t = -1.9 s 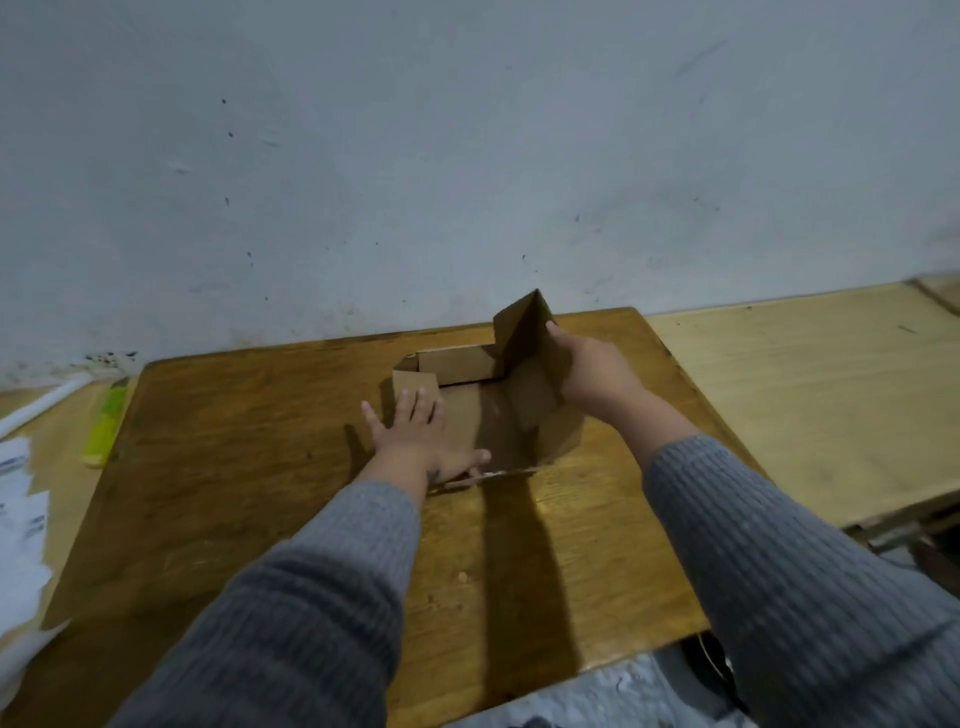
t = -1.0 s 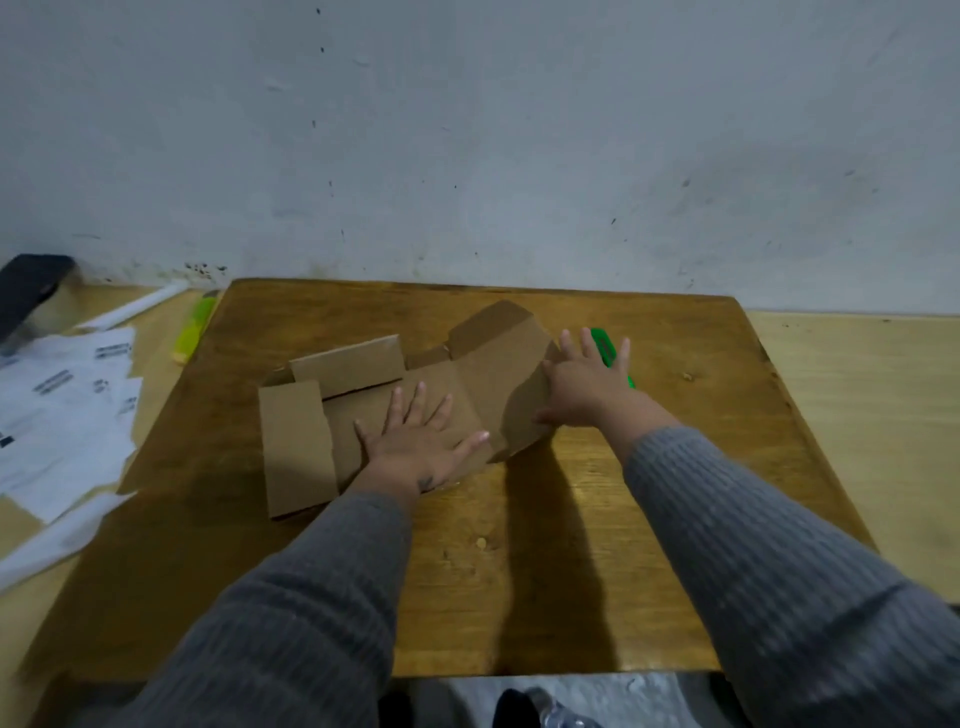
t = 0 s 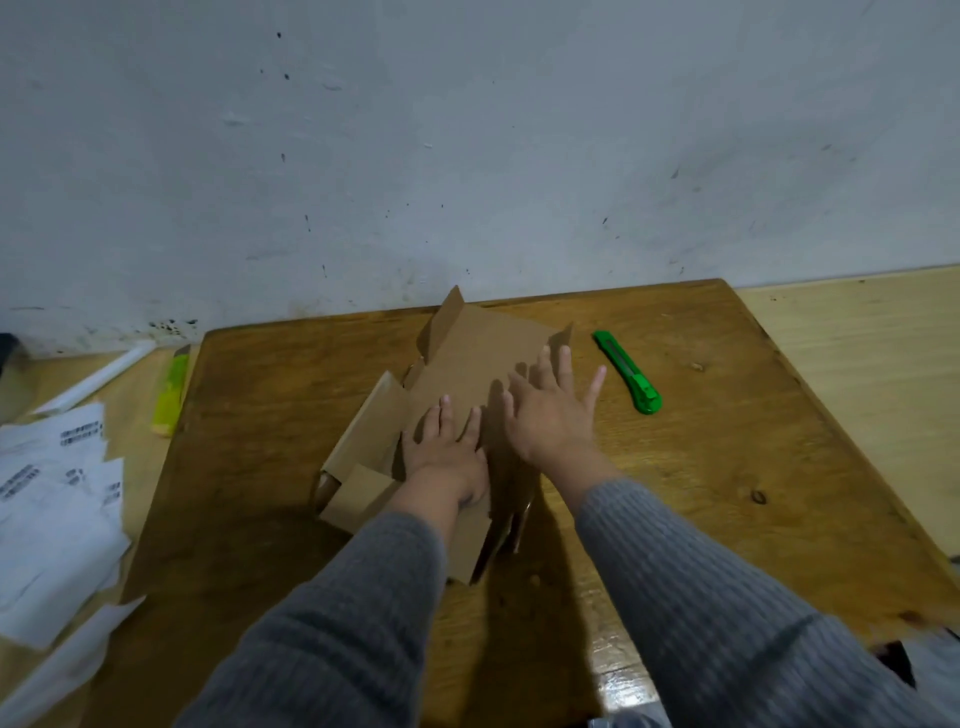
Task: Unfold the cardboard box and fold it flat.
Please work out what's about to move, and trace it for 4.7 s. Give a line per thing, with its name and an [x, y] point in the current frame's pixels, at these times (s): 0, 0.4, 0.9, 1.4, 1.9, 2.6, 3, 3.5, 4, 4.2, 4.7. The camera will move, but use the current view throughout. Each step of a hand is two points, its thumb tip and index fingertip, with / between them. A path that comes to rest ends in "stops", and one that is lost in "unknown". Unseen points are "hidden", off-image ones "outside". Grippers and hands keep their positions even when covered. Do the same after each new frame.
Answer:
brown cardboard box: [446, 428] [476, 448] [467, 466] [471, 475] [483, 500] [490, 523] [453, 509] [454, 496] [480, 488] [483, 487] [486, 500]
left hand: [480, 445]/[474, 402] [497, 476]/[471, 424] [496, 507]/[456, 438] [468, 524]/[445, 472] [435, 548]/[413, 493] [458, 606]/[363, 526] [425, 573]/[326, 519] [444, 604]/[347, 521] [466, 591]/[389, 501] [499, 580]/[438, 499] [510, 582]/[452, 504]
right hand: [507, 389]/[512, 374] [540, 430]/[558, 379] [503, 499]/[528, 439] [528, 510]/[542, 448] [504, 580]/[508, 537] [529, 666]/[519, 562] [475, 610]/[488, 562] [369, 508]/[397, 454] [461, 496]/[489, 438] [469, 499]/[493, 446] [600, 468]/[628, 433]

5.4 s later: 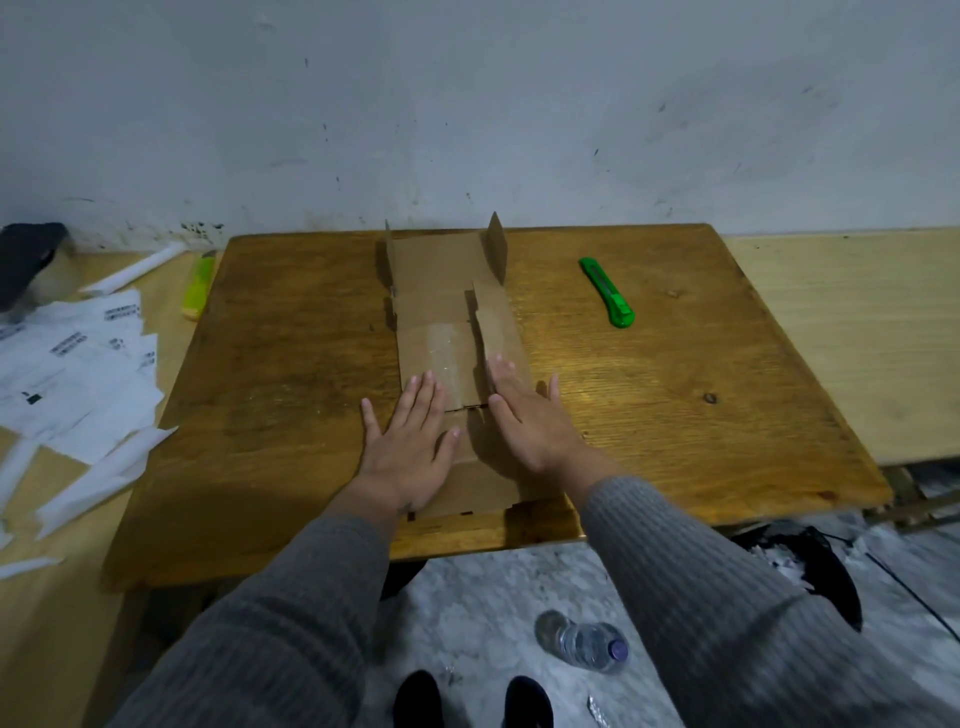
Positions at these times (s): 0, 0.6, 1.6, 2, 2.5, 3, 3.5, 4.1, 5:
brown cardboard box: [462, 371] [461, 368] [469, 357] [472, 331] [466, 327] [468, 325] stops
left hand: [458, 422]/[442, 377] [425, 438]/[442, 386] [427, 477]/[436, 403] [426, 398]/[399, 352] [433, 375]/[388, 337] [444, 380]/[404, 313] [486, 351]/[469, 304] [493, 347]/[481, 311] [484, 348]/[484, 304]
right hand: [493, 392]/[495, 353] [498, 422]/[490, 372] [536, 472]/[512, 410] [528, 389]/[545, 337] [518, 359]/[524, 326] [507, 367]/[546, 305] [504, 365]/[509, 319] [539, 262]/[544, 248] [495, 265]/[528, 228]

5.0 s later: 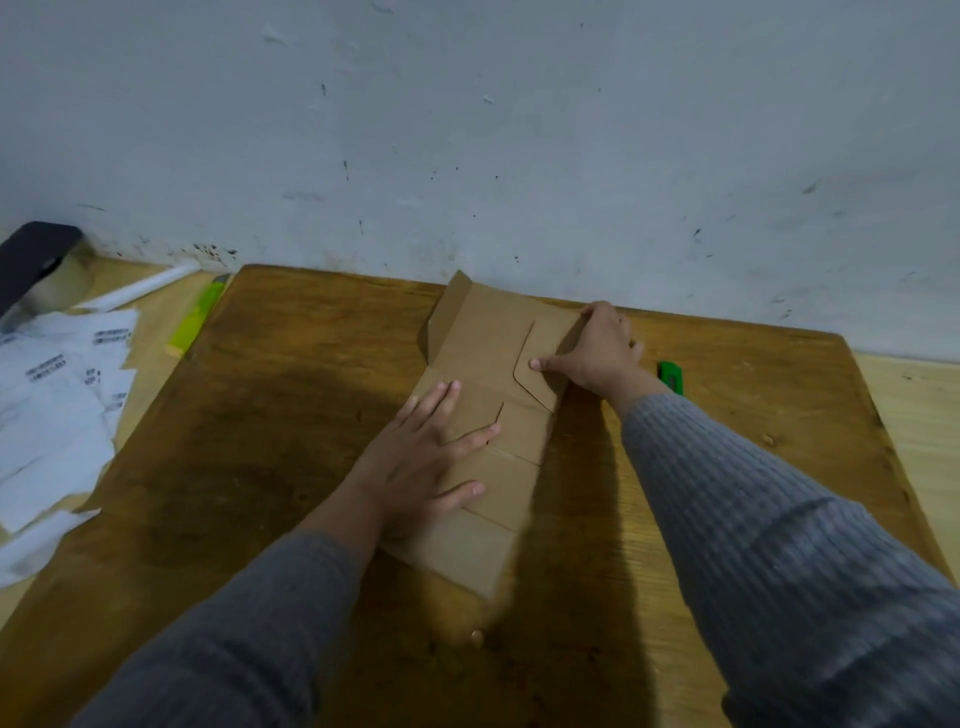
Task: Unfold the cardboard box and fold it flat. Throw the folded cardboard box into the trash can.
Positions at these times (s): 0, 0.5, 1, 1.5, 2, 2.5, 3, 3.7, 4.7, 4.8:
brown cardboard box: [480, 426] [481, 416] [437, 422] [443, 412] [491, 385] [481, 391] [460, 399] [459, 381] [647, 712] outside
left hand: [485, 485]/[501, 417] [468, 458]/[505, 414] [417, 483]/[362, 402] [462, 472]/[371, 390] [509, 440]/[424, 364] [453, 408]/[434, 365] [433, 401]/[406, 365] [442, 412]/[404, 362] outside/[557, 613] outside/[647, 691]
right hand: [530, 359]/[585, 313] [567, 367]/[595, 307] [546, 416]/[573, 354] [548, 407]/[549, 380] [585, 380]/[589, 321] [552, 347]/[568, 320] [497, 403]/[530, 372] [470, 403]/[523, 333] outside/[797, 696] outside

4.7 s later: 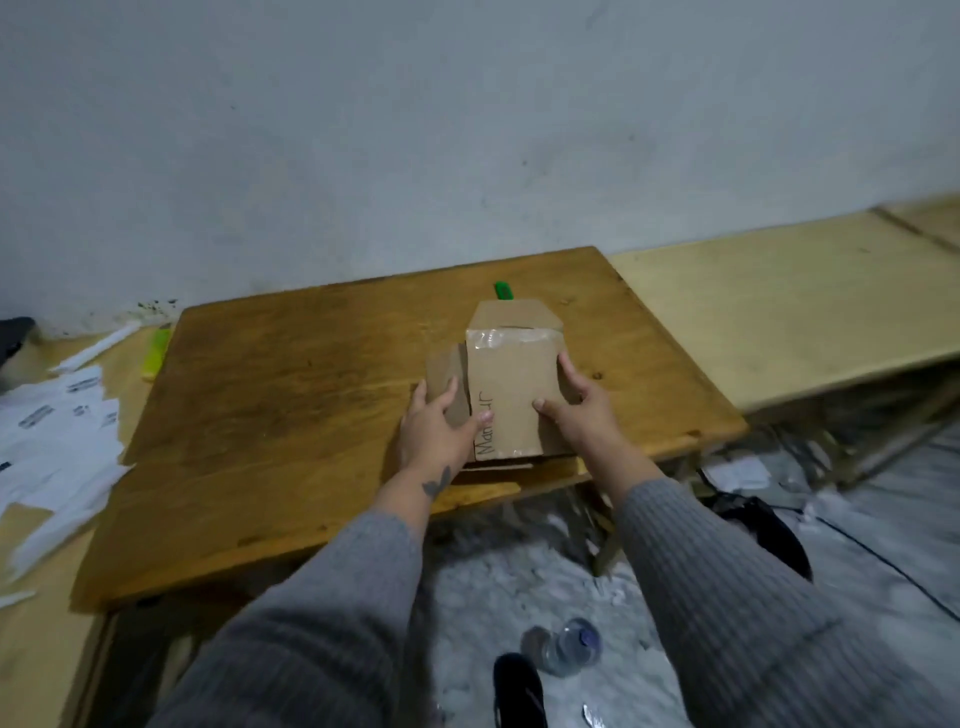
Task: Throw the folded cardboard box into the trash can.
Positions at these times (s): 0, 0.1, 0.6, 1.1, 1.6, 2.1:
brown cardboard box: [506, 387] [558, 400] [858, 461] [913, 471] [777, 536] [748, 548]
left hand: [488, 407]/[454, 373] [539, 422]/[504, 381] [838, 482]/[781, 425] [879, 491]/[839, 448] [761, 547]/[745, 516] [747, 581]/[729, 546]
right hand: [538, 398]/[562, 350] [593, 418]/[621, 368] [898, 487]/[938, 441] [951, 494]/outside [795, 549]/[807, 523] [763, 566]/[766, 552]

